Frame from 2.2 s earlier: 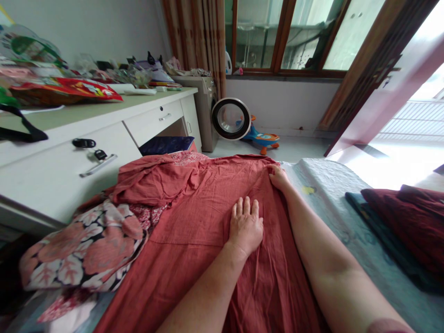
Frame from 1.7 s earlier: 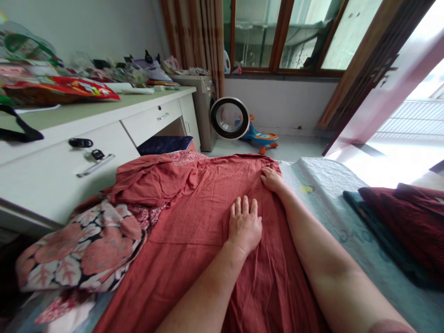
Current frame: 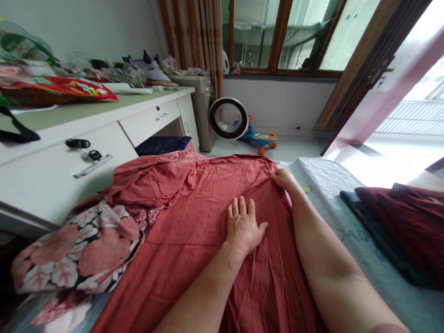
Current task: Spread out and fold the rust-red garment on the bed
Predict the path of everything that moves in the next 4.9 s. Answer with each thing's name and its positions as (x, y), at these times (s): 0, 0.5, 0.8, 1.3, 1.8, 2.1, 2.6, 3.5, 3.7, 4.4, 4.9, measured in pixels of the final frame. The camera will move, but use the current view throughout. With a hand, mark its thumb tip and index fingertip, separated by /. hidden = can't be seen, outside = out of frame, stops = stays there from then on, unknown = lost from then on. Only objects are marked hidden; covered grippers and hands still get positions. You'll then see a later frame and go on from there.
right hand: (271, 175)/(273, 180) (268, 173)/(269, 176) (267, 170)/(268, 171) (255, 177)/(258, 175) (254, 176)/(257, 170) (256, 176)/(258, 175) (251, 184)/(252, 179) (250, 177)/(257, 170) (255, 173)/(258, 169) (269, 200)/(262, 191) (274, 200)/(270, 190)

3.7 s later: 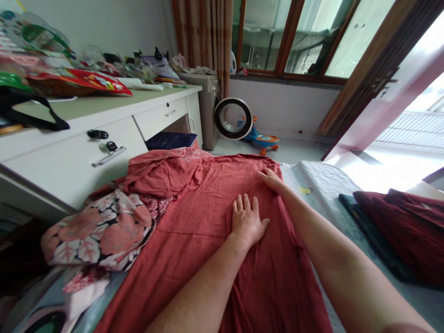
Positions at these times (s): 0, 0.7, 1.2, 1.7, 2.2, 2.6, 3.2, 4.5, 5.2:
right hand: (259, 172)/(261, 169) (271, 199)/(265, 190) (276, 199)/(273, 189) (272, 198)/(268, 190) (278, 196)/(273, 190) (275, 197)/(273, 197) (270, 199)/(266, 189) (274, 200)/(270, 199) (272, 200)/(269, 197)

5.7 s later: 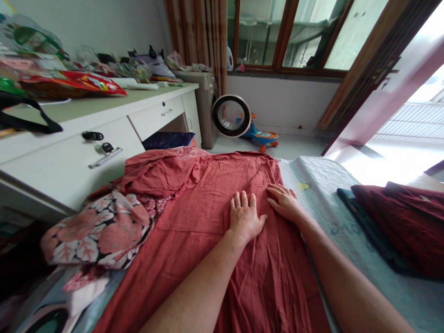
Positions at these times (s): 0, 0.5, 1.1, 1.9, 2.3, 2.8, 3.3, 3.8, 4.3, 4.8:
right hand: (268, 198)/(265, 189) (270, 202)/(269, 202) (268, 200)/(269, 198) (273, 199)/(268, 190) stops

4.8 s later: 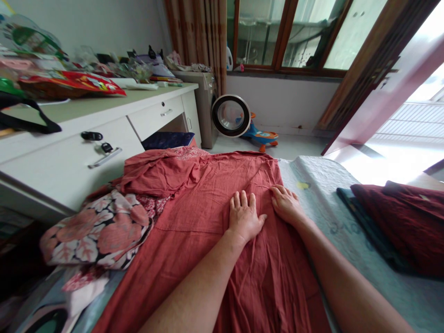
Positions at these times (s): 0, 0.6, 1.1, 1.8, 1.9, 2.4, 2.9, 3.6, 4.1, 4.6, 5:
right hand: (273, 196)/(269, 189) (273, 199)/(269, 190) (272, 194)/(269, 189) (272, 196)/(266, 192) (271, 197)/(265, 192) (275, 201)/(268, 194) (275, 212)/(269, 202) (276, 208)/(282, 209) (282, 208)/(282, 208) (278, 209)/(273, 205) (279, 210)/(274, 207)

